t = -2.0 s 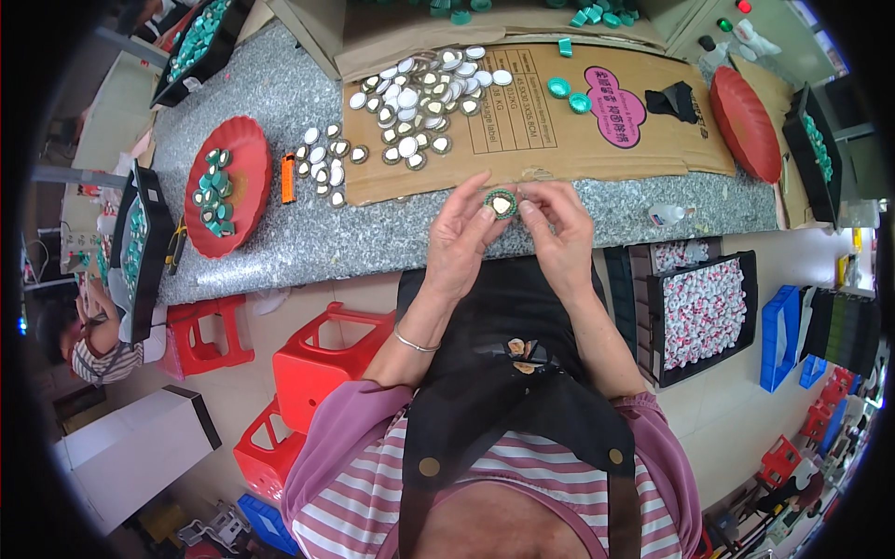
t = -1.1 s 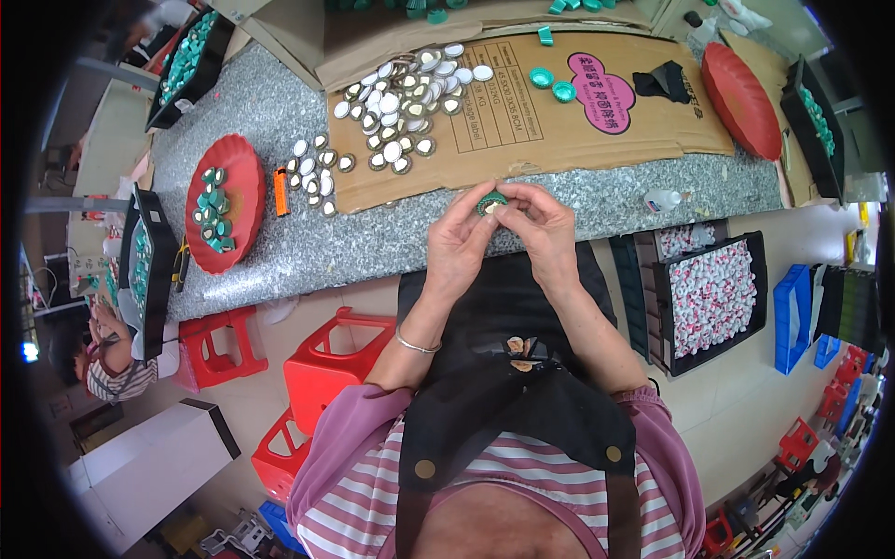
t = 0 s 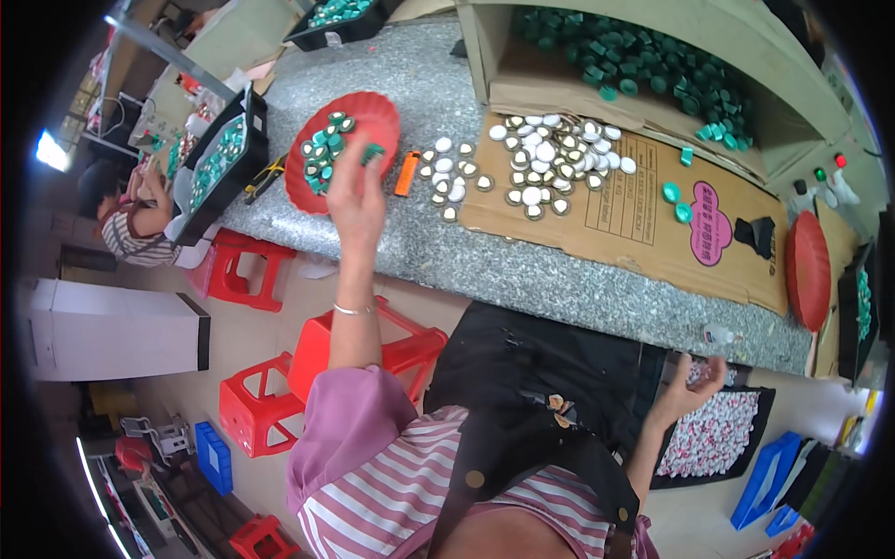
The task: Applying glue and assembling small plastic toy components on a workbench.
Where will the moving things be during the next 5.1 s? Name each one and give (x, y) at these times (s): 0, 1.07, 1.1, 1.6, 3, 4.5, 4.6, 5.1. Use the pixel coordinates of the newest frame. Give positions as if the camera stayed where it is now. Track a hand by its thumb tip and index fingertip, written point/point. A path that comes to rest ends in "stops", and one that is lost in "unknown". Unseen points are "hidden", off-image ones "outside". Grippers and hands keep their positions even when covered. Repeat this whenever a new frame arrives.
green plastic cap: hidden (613, 129) (609, 146) (583, 265) (578, 279) (585, 291) stops
small glue bottle: (719, 334) (687, 318) (683, 314) (674, 324) (666, 334) (648, 329) stops
left hand: (386, 166)/(375, 141) (608, 122)/(613, 104) (604, 144)/(610, 124) (567, 269)/(582, 244) (561, 278)/(582, 255) (570, 286)/(592, 265) stops
right hand: (684, 355)/(715, 354) (664, 326)/(690, 301) (660, 324)/(684, 299) (652, 332)/(683, 315) (637, 342)/(662, 320) (615, 333)/(638, 313) stops

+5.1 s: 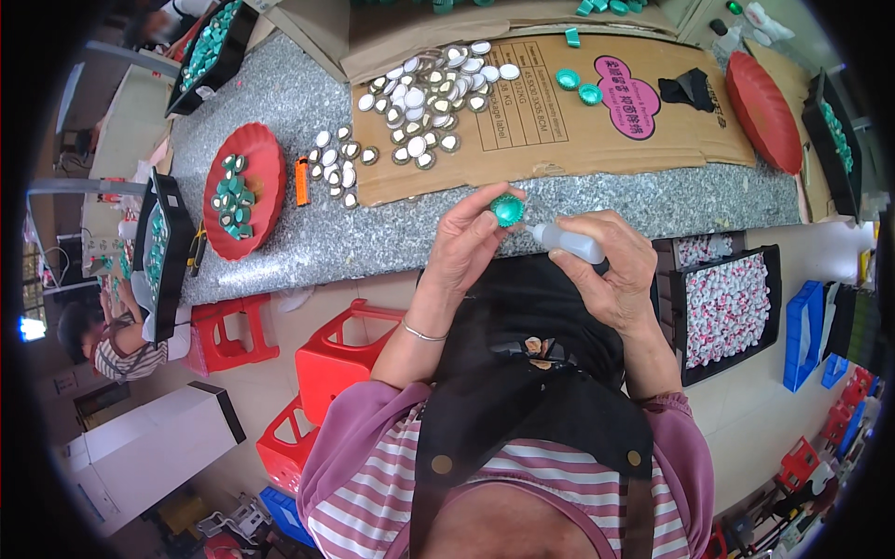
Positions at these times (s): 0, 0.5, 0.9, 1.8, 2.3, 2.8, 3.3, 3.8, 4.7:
green plastic cap: (506, 211) (509, 211) (509, 212) (517, 214) (495, 202) (471, 206) (470, 200) (479, 187) (510, 194)
small glue bottle: (568, 242) (569, 240) (572, 238) (589, 231) (691, 196) stops
round gold and white insert: (477, 102) (477, 102) (477, 102) (477, 102) (477, 102) (477, 102) (510, 123) (513, 142) (519, 193)
left hand: (489, 220)/(501, 184) (500, 219)/(508, 187) (501, 211)/(511, 192) (498, 201)/(516, 199) (474, 189)/(493, 187) (451, 195)/(469, 187) (449, 194)/(469, 183) (456, 194)/(473, 171) (500, 203)/(506, 176)
right hand: (554, 251)/(567, 225) (555, 247)/(565, 223) (555, 243)/(565, 223) (583, 235)/(593, 218) (680, 199)/(697, 187) (489, 116)/(500, 102) (536, 137)/(518, 112) (527, 158)/(521, 134) (523, 210)/(525, 178)

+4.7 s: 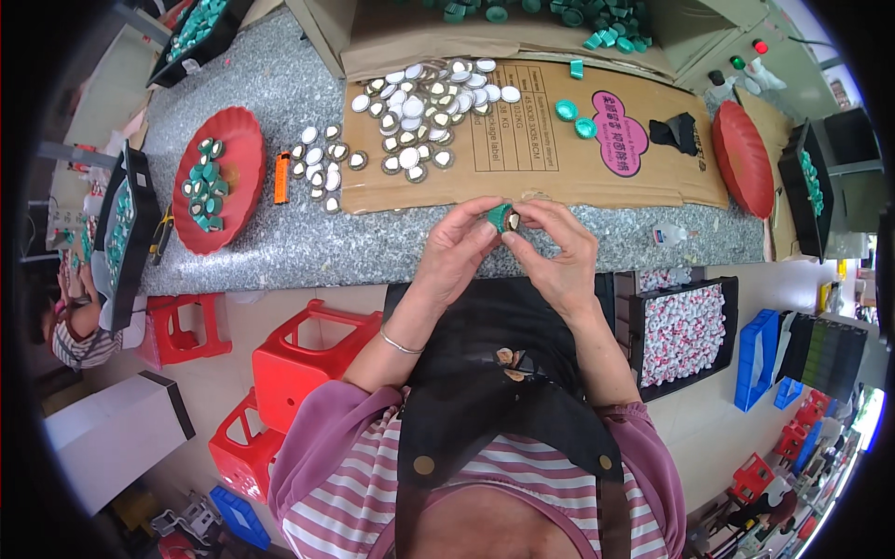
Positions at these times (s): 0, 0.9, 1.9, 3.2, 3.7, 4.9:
round gold and white insert: (513, 221) (508, 223) (496, 231) (504, 229) (498, 226) (491, 212)
right hand: (511, 236)/(519, 205) (507, 239)/(514, 208) (502, 239)/(504, 221) (512, 235)/(514, 229) (507, 232)/(510, 227) (503, 236)/(512, 211)

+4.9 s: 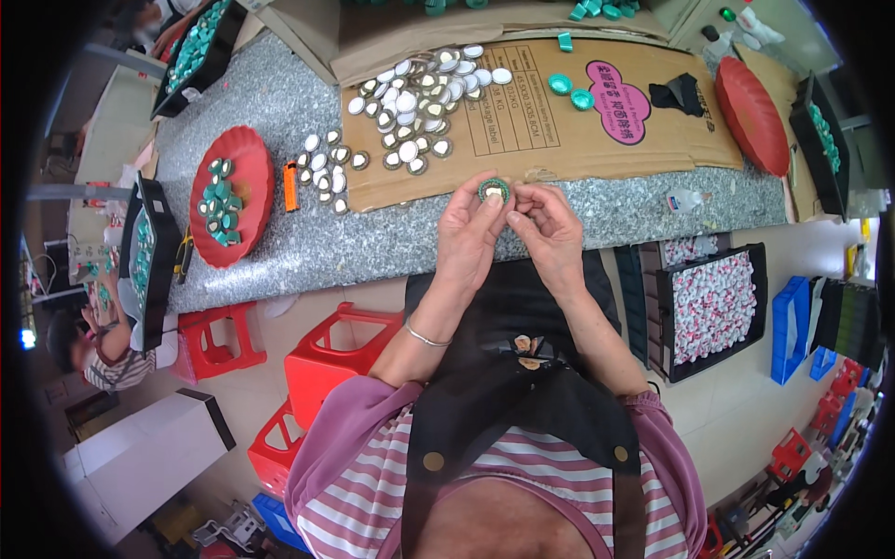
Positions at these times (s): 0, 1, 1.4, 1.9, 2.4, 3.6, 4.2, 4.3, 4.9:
green plastic cap: (494, 191) (515, 218) (486, 210) (473, 209) (473, 200) (341, 188) (241, 167) stops
green plastic cap: (582, 99) (582, 99) (582, 99) (582, 99) (582, 99) (582, 99) (582, 99) (582, 99) (549, 136)
small glue bottle: (684, 200) (684, 200) (684, 200) (684, 200) (684, 200) (689, 202) (641, 207) (640, 194) (611, 162)
round gold and white insert: (494, 194) (516, 226) (482, 218) (467, 216) (468, 206) (332, 185) hidden hidden hidden
left hand: (492, 194)/(491, 173) (514, 236)/(516, 208) (481, 216)/(491, 195) (467, 210)/(478, 194) (468, 212)/(466, 180) (337, 200)/(318, 173) (441, 110)/(427, 101) (449, 95)/(438, 85) (563, 151)/(560, 119)
right hand: (511, 217)/(516, 192) (525, 227)/(523, 224) (638, 254)/(647, 243) (682, 249)/(695, 241) (670, 215)/(713, 200) (680, 204)/(692, 191) (624, 215)/(633, 188) (623, 206)/(632, 181) (602, 178)/(601, 142)

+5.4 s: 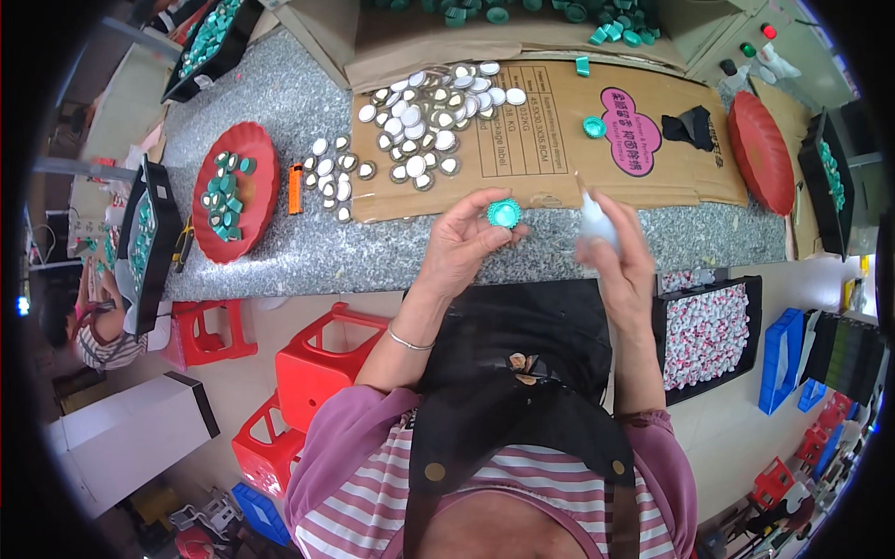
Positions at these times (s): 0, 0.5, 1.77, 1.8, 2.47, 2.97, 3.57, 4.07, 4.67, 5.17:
green plastic cap: (503, 214) (511, 219) (519, 227) (518, 226) (516, 223) (513, 230) (517, 236) (506, 226) (458, 211) (447, 229)
small glue bottle: (597, 224) (610, 261) (583, 263) (582, 264) (587, 261) (581, 260) (579, 260) (661, 246) (679, 231) (679, 231)
round gold and white insert: (515, 96) (515, 96) (515, 96) (515, 96) (515, 96) (515, 96) (515, 96) (515, 96) (515, 96) (537, 146)
left hand: (508, 232)/(511, 196) (500, 232)/(508, 196) (506, 239)/(517, 202) (506, 240)/(516, 202) (509, 240)/(514, 202) (509, 235)/(514, 212) (500, 226)/(516, 221) (489, 219)/(505, 214) (438, 208)/(454, 198) (429, 226)/(446, 213)
right hand: (592, 243)/(597, 197) (597, 277)/(619, 245) (573, 273)/(588, 248) (573, 273)/(588, 248) (577, 267)/(588, 246) (570, 265)/(583, 246) (569, 266)/(582, 247) (648, 255)/(672, 232) (580, 202)/(584, 182) (545, 136)/(542, 135)

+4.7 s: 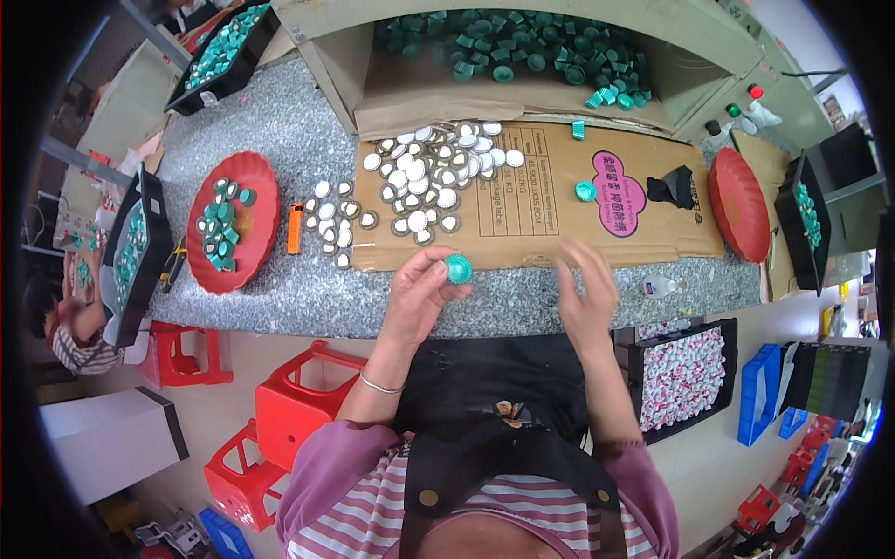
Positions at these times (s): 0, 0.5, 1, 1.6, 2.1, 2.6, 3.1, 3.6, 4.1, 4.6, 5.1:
green plastic cap: (456, 268) (446, 286) (460, 284) (480, 286) (499, 285) (508, 287) (507, 285) stops
round gold and white insert: (515, 158) (529, 207) (531, 225) (539, 235) (525, 295) (522, 289) (517, 289) (513, 291) (502, 289) stops
left hand: (438, 265)/(453, 255) (429, 282)/(445, 270) (441, 282)/(457, 262) (458, 287)/(474, 264) (481, 289)/(493, 263) (498, 295)/(506, 268) (500, 298)/(507, 270) (501, 298)/(512, 270) (494, 290)/(502, 269) stops
right hand: (569, 263)/(574, 244) (538, 198)/(535, 196) (532, 235)/(530, 214) (548, 246)/(535, 226) (526, 309)/(531, 281) (524, 303)/(527, 277) (519, 303)/(524, 276) (516, 304)/(521, 279) (509, 296)/(514, 276) stops

